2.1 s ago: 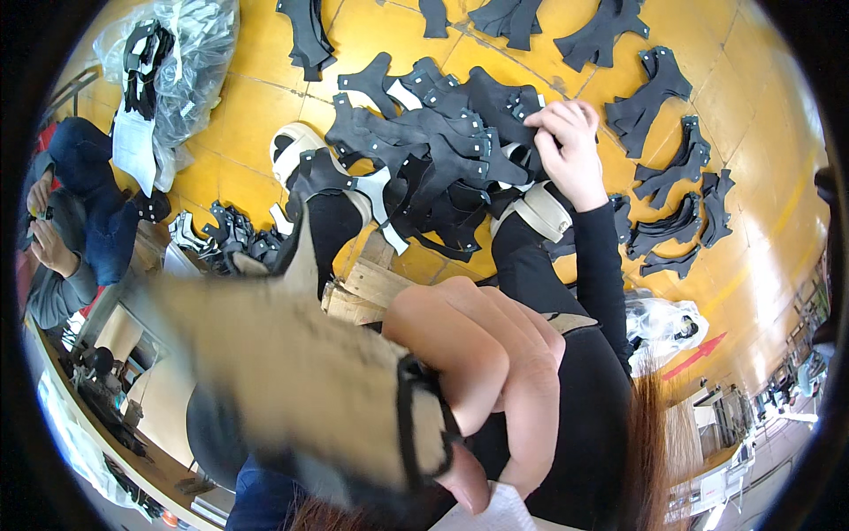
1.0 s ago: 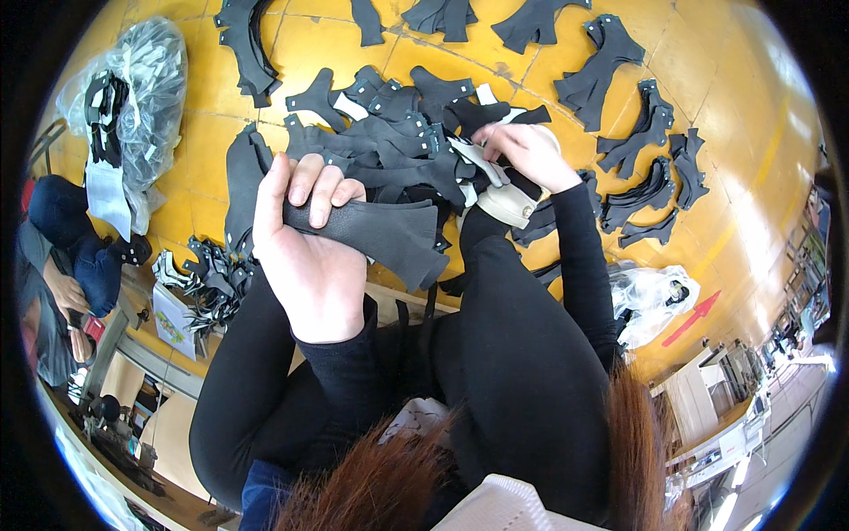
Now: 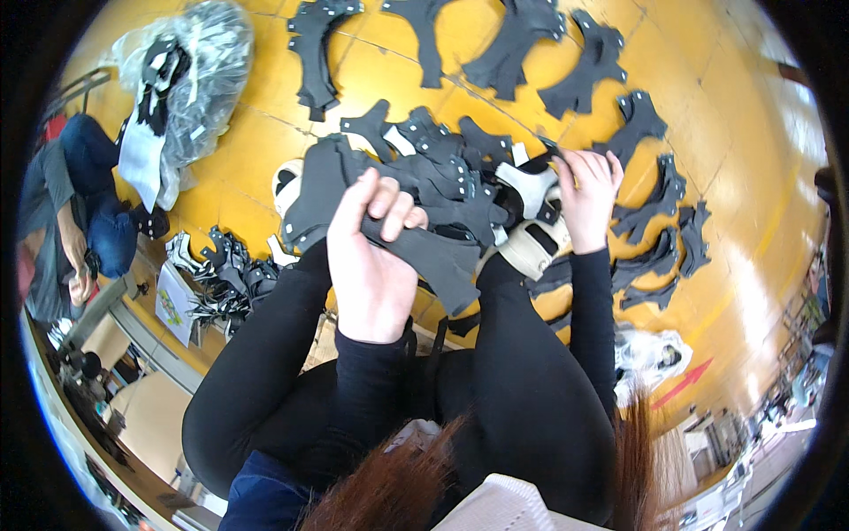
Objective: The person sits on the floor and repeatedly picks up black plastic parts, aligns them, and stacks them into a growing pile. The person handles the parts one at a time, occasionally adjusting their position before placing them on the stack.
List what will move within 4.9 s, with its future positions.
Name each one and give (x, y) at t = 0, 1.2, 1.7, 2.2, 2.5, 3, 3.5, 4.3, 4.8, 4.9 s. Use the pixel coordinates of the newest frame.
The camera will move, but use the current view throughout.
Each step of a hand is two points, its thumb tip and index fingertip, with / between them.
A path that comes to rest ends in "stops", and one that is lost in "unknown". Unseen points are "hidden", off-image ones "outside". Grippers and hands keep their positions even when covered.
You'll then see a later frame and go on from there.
stack of black Y-shaped pieces: (358, 219) (280, 199) (290, 189) (365, 501) outside (489, 154) (257, 145) (275, 119) (264, 125) (263, 132)
black Y-shaped piece: (541, 159) (372, 45) (478, 150) (519, 193) (515, 188) (515, 183) (520, 187) (534, 189) stops
left hand: (365, 173)/(366, 199) (334, 164)/(336, 193) (340, 170)/(343, 205) outside/(383, 506) outside (498, 185)/(455, 202) (287, 162)/(280, 165) (281, 133)/(278, 122) (277, 157)/(273, 147) (297, 185)/(297, 181)
right hand: (557, 161)/(561, 154) (388, 28)/(379, 14) (486, 134)/(474, 115) (531, 198)/(532, 196) (528, 194)/(529, 194) (528, 190)/(528, 190) (536, 189)/(537, 188) (551, 197)/(553, 196) (557, 193)/(556, 193) (561, 194)/(559, 192)

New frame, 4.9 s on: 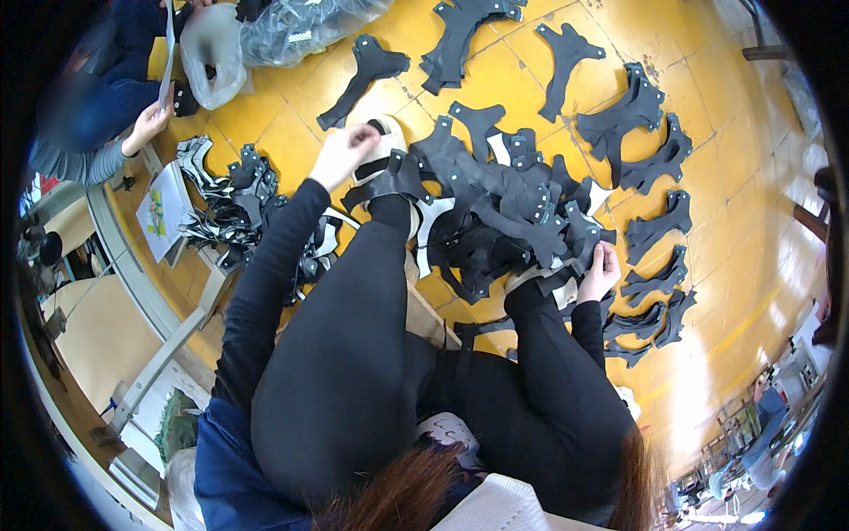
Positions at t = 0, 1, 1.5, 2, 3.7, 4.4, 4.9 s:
left hand: (375, 141)/(373, 137) (386, 186)/(367, 178) (375, 180)/(369, 169) (390, 165)/(392, 148) (485, 206)/(492, 197) stops
right hand: (597, 246)/(595, 244) (520, 282)/(526, 271) (536, 259)/(532, 249) (565, 230)/(566, 219) (577, 228)/(574, 221) (547, 217)/(546, 209) (541, 219)/(540, 208)

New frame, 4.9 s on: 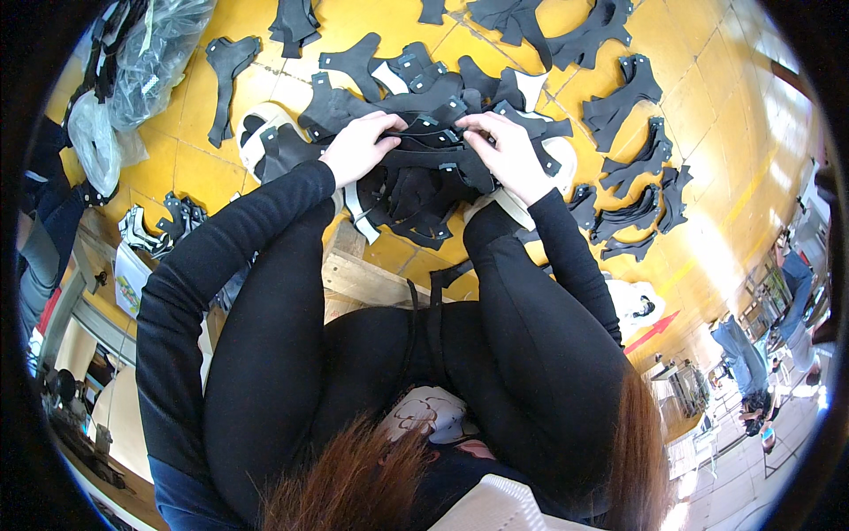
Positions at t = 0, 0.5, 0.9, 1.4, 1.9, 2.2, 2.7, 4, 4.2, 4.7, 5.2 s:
black Y-shaped piece: hidden hidden hidden (374, 99) (335, 108) (407, 157) (386, 126) (403, 173) (393, 172) (392, 187) (394, 209)
bunch of black pieces with white backs: (427, 137) (418, 142) (419, 141) (417, 155) (407, 125) (424, 115) stops
left hand: (398, 141)/(401, 129) (396, 143)/(400, 130) (399, 140)/(402, 129) (362, 101)/(364, 87) (310, 109)/(318, 92) (379, 154)/(398, 145) (351, 123)/(359, 109) (416, 192)/(407, 184) (404, 194)/(396, 182) (394, 227)/(395, 199) (395, 242)/(426, 197)
right hand: (469, 136)/(463, 124) (447, 161)/(434, 151) (448, 168)/(438, 156) (448, 169)/(439, 160) (438, 160)/(433, 116) (413, 187)/(410, 164) (421, 158)/(416, 153) (429, 177)/(428, 165) (421, 174)/(421, 164) (414, 172)/(418, 164) (421, 179)/(426, 167)

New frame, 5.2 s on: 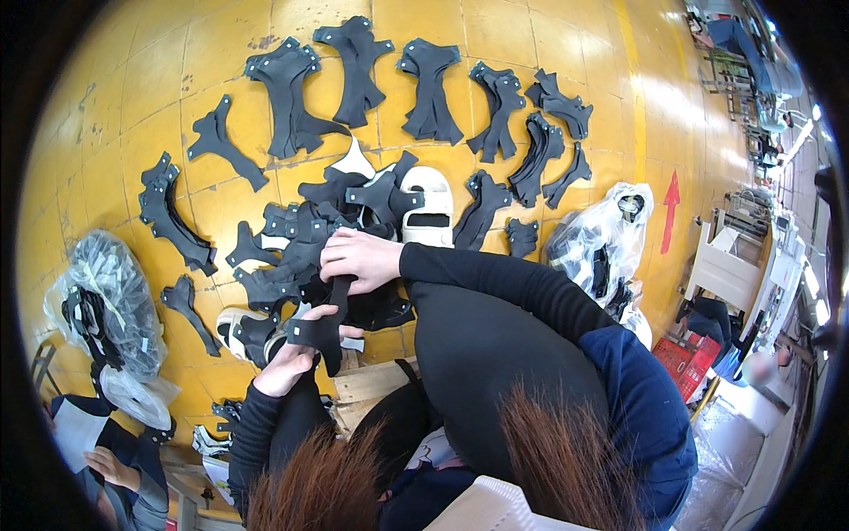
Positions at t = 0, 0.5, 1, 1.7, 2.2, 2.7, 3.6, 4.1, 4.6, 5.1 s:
black Y-shaped piece: (326, 329) (324, 346) (328, 332) (331, 333) (341, 338) (310, 288) hidden hidden hidden hidden
bunch of black pieces with white backs: (302, 255) (302, 255) (302, 255) (302, 255) (302, 255) (291, 265) (309, 263) (306, 269) (306, 268) (320, 269)
left hand: (308, 360)/(335, 309) (296, 369)/(341, 329) (313, 366)/(336, 314) (329, 365)/(341, 322) (354, 374)/(355, 353) (322, 307)/(319, 299) (317, 300)/(321, 286) (319, 285)/(310, 269) (319, 294)/(306, 265) (318, 296)/(316, 276)
right hand: (342, 290)/(337, 280) (344, 291)/(323, 279) (343, 292)/(328, 284) (342, 283)/(345, 267) (369, 188)/(382, 185) (340, 222)/(328, 206) (337, 237)/(332, 224) (347, 256)/(340, 253) (339, 256)/(331, 245) (334, 233)/(313, 215)

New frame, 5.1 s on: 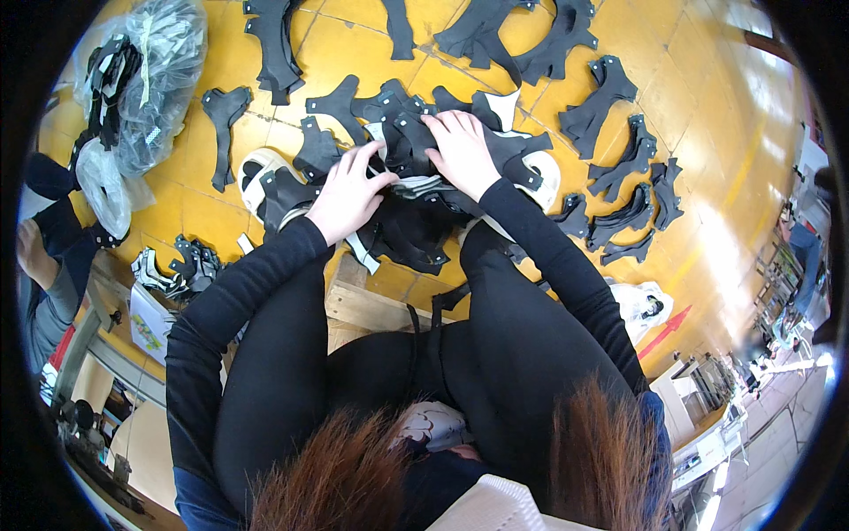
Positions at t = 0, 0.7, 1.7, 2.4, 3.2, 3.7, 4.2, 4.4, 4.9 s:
black Y-shaped piece: (411, 137) (543, 96) (706, 276) (668, 186) stops
black Y-shaped piece: hidden hidden hidden hidden hidden hidden (407, 114) (406, 125) (418, 90)
bunch of black pieces with white backs: (411, 175) (429, 174) (386, 149) (407, 147) (414, 148) (419, 148) (422, 151) (424, 156) (442, 143)
left hand: (376, 197)/(390, 177) (371, 198)/(395, 178) (334, 141)/(338, 122) (374, 139)/(348, 117) (382, 141)/(368, 117) (370, 127)/(375, 130) (400, 139)/(381, 102) (395, 141)/(375, 120) (418, 103)/(406, 72)
right hand: (431, 150)/(427, 121) (551, 111)/(552, 106) (680, 274)/(686, 276) (669, 213)/(682, 221) (577, 112)/(584, 90) (429, 113)/(427, 98) (428, 121)/(430, 117) (432, 119)/(435, 114) (464, 85)/(459, 73)

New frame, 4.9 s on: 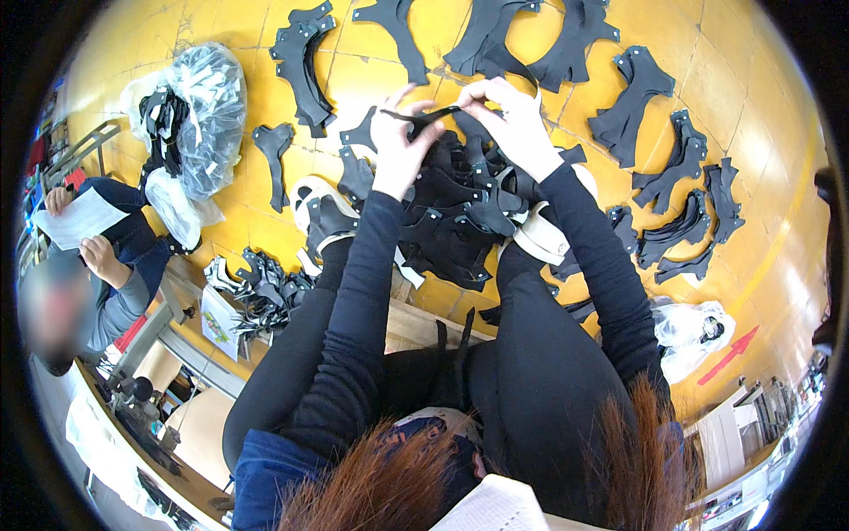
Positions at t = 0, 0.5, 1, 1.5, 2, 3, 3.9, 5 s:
black Y-shaped piece: (422, 119) (289, 56) stops
bunch of black pieces with white backs: (448, 173) (448, 173) (448, 173) (435, 168) (430, 170) (434, 190) (431, 186) (445, 191)
left hand: (440, 127)/(423, 98) (278, 62)/(278, 57) (352, 99)/(343, 78) (421, 128)/(407, 118) (431, 164)/(421, 175) (424, 193)/(425, 163) (424, 178)/(424, 143) (423, 178)/(432, 157)
right hand: (472, 105)/(465, 95) (525, 117)/(524, 94) (536, 123)/(532, 107) (522, 137)/(517, 125) (463, 163)/(458, 149) (463, 193)/(456, 174) (466, 190)/(458, 174) (457, 183)/(450, 166)

